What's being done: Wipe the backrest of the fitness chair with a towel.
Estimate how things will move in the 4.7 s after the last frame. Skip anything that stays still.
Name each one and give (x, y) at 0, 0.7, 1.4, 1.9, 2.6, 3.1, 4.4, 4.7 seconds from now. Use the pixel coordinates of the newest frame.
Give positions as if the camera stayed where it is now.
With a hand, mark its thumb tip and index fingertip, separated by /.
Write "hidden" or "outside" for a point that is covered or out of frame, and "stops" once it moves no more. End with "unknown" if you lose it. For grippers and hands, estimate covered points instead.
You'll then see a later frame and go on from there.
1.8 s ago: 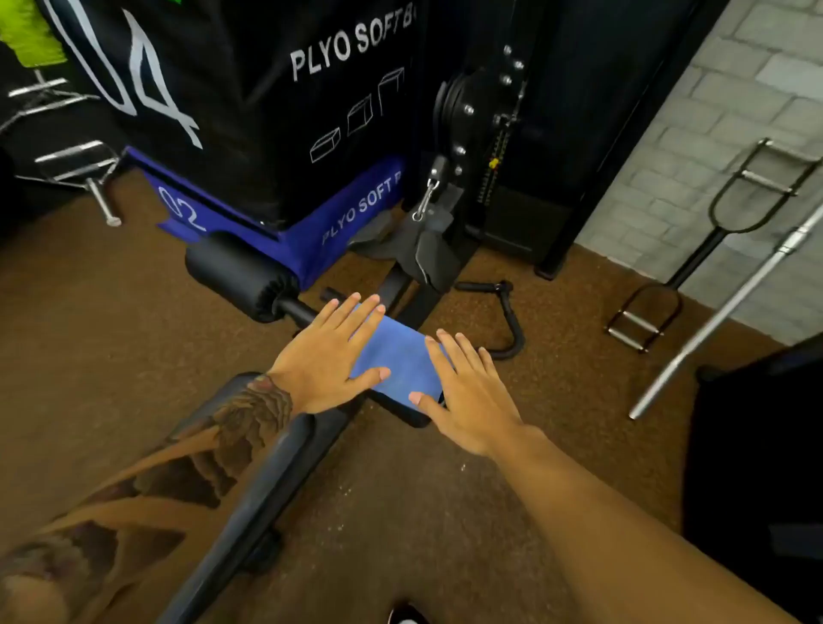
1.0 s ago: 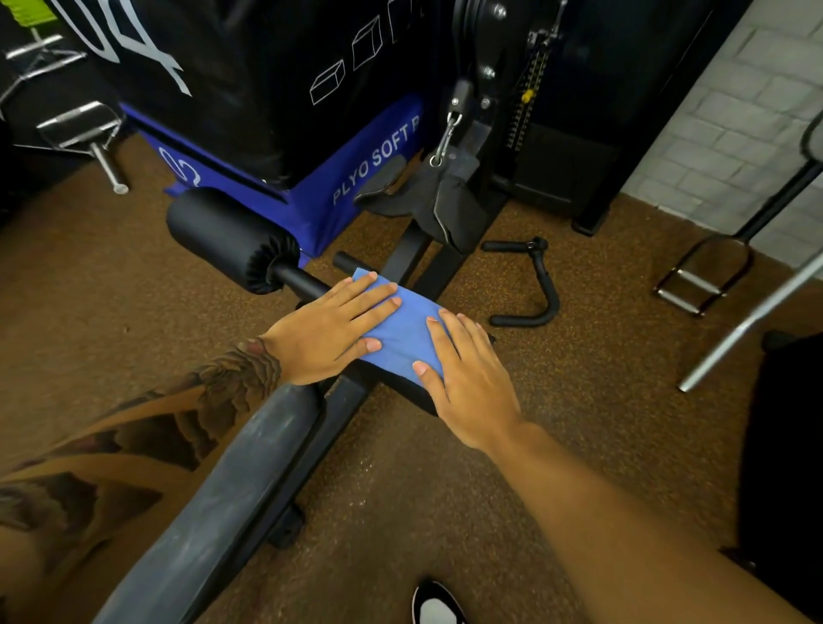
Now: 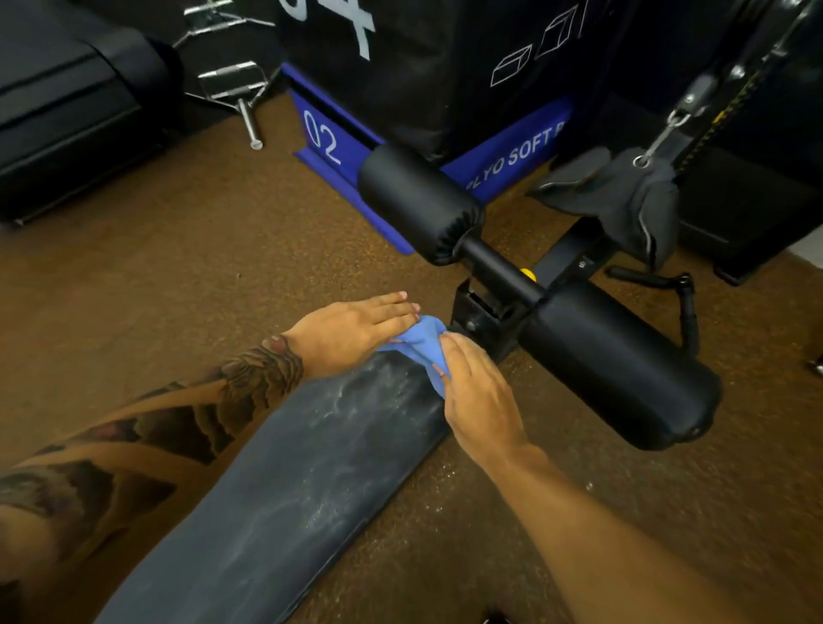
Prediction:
blue towel: (424, 342) (413, 360) (392, 362) (391, 367) (398, 359) (384, 369) (404, 349) (339, 359)
left hand: (383, 343)/(406, 317) (391, 381)/(403, 338) (385, 402)/(359, 354) (399, 505)/(364, 469) (382, 497)/(344, 469) (387, 497)/(352, 471) stops
right hand: (445, 375)/(447, 341) (402, 411)/(422, 375) (409, 399)/(412, 354) (400, 414)/(393, 366) (390, 403)/(383, 353) (386, 411)/(381, 375) (404, 369)/(407, 338) (334, 377)/(330, 349)

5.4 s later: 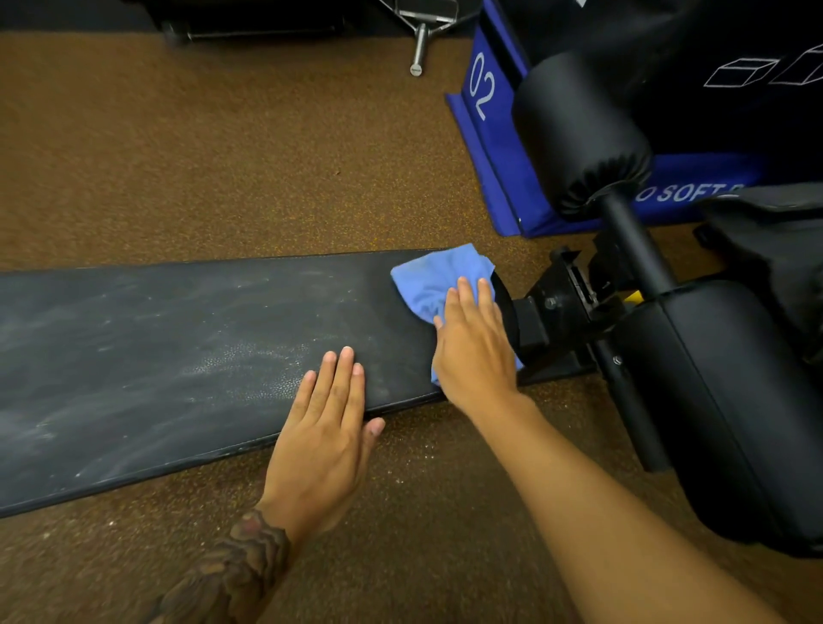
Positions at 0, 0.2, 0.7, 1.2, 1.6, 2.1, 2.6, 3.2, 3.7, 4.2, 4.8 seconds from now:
blue towel: (449, 291) (440, 267) (491, 304) (426, 272) (474, 294) (392, 267) (407, 259) (448, 265) (442, 309) (349, 305) (375, 298)
left hand: (376, 417)/(354, 367) (376, 417)/(354, 367) (377, 418)/(353, 367) (377, 418)/(351, 368) (378, 417)/(354, 366) (377, 416)/(355, 366) (377, 416)/(355, 366) (378, 416)/(354, 366) (377, 416)/(353, 366) (321, 404)/(294, 349) (263, 453)/(233, 399)
right hand: (446, 317)/(457, 290) (425, 287)/(439, 261) (489, 334)/(503, 307) (407, 303)/(415, 269) (476, 330)/(481, 295) (393, 306)/(386, 288) (380, 274)/(382, 245) (434, 285)/(435, 249) (450, 368)/(438, 317) (355, 349)/(330, 308) (350, 319)/(358, 284)

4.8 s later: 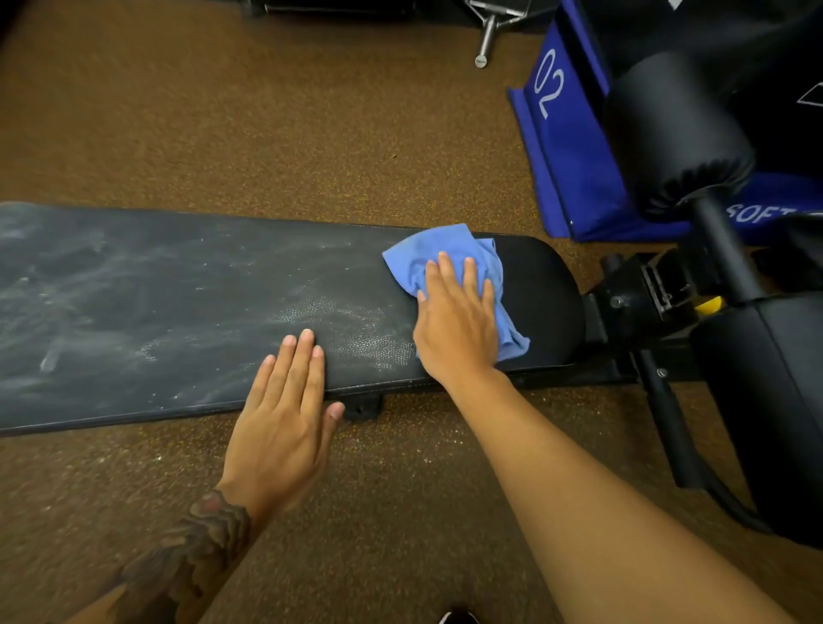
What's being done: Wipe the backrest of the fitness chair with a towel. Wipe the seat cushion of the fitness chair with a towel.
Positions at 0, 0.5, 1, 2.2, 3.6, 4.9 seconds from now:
blue towel: (451, 273) (451, 300) (416, 303) (385, 289) (350, 294) (406, 249)
left hand: (337, 402)/(312, 350) (340, 403)/(312, 349) (342, 402)/(312, 351) (410, 337)/(397, 278) (385, 339)/(387, 302) (434, 280)/(439, 249)
right hand: (427, 290)/(435, 258) (438, 327)/(438, 298) (400, 340)/(397, 306) (426, 299)/(424, 283) (402, 425)/(428, 361) (398, 422)/(427, 359)

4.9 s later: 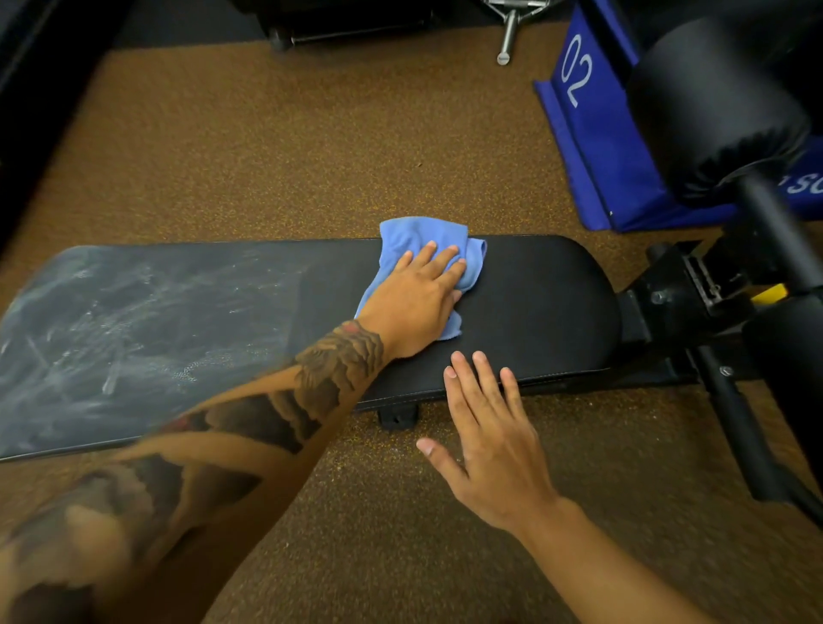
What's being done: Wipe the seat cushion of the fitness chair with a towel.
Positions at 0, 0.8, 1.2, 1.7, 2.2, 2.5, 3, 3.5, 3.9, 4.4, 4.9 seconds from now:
blue towel: (424, 260) (451, 255) (420, 249) (410, 312) (387, 286) (416, 333) (405, 279) (419, 307) (348, 307) (401, 326) (398, 358)
left hand: (454, 288)/(458, 257) (474, 292)/(474, 265) (447, 263)/(432, 243) (428, 353)/(447, 325) (400, 332)/(410, 294) (429, 375)/(450, 339) (417, 318)/(427, 269) (435, 348)/(449, 300) (356, 349)/(364, 306) (442, 358)/(438, 309) (349, 411)/(328, 350)
right hand: (423, 435)/(450, 370) (424, 433)/(450, 369) (424, 434)/(450, 369) (424, 433)/(449, 371) (426, 432)/(452, 369) (424, 432)/(451, 370) (425, 431)/(452, 368) (423, 432)/(451, 369) (429, 429)/(451, 369) (429, 432)/(448, 367) (425, 418)/(444, 359)

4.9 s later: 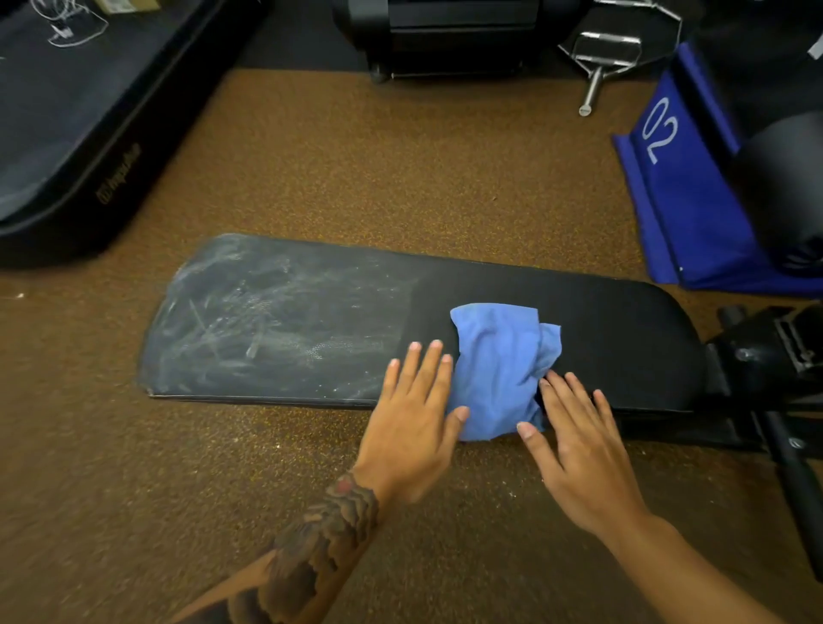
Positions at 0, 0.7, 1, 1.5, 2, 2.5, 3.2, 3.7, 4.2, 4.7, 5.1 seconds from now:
blue towel: (502, 368) (500, 345) (487, 346) (488, 326) (458, 340) (421, 317) (434, 300) (443, 276) (458, 288) (455, 319) (426, 284)
left hand: (462, 405)/(445, 351) (380, 366)/(355, 320) (381, 366)/(355, 323) (379, 367)/(353, 323) stops
right hand: (526, 423)/(540, 377) (450, 362)/(477, 323) (454, 361)/(464, 340) (455, 325)/(461, 299) (443, 358)/(441, 352) (400, 332)/(398, 317) (410, 319)/(407, 298) (420, 288)/(425, 245) (444, 290)/(446, 252) (441, 334)/(437, 309) (390, 284)/(405, 261)

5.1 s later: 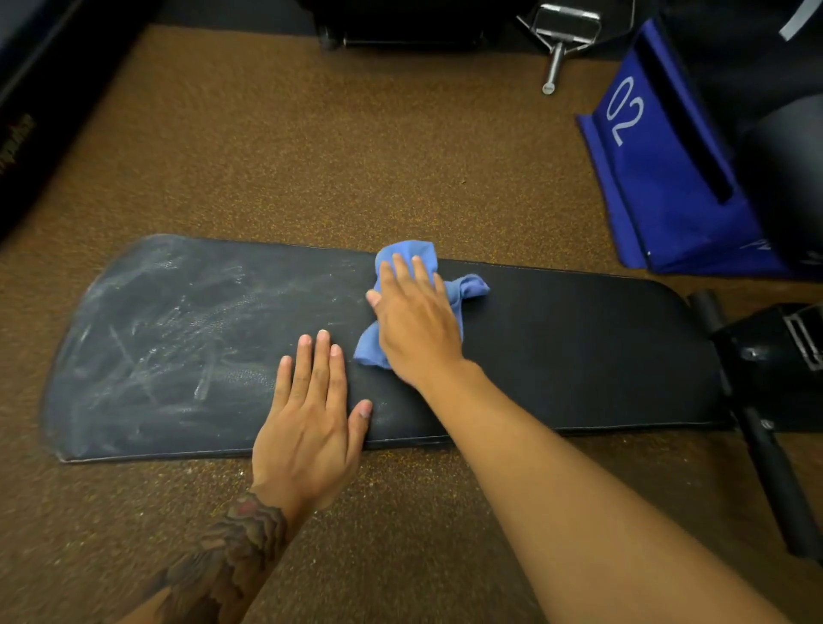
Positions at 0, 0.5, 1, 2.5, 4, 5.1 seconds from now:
blue towel: (413, 291) (439, 278) (446, 373) (422, 318) (393, 339) (366, 269)
left hand: (361, 397)/(330, 349) (362, 397)/(330, 349) (361, 398)/(329, 349) (360, 396)/(328, 350) (444, 369)/(425, 323) (365, 288)/(377, 225)
right hand: (372, 295)/(387, 264) (408, 258)/(421, 241) (424, 389)/(422, 363) (395, 304)/(404, 285) (446, 414)/(455, 361) (408, 484)/(431, 416)

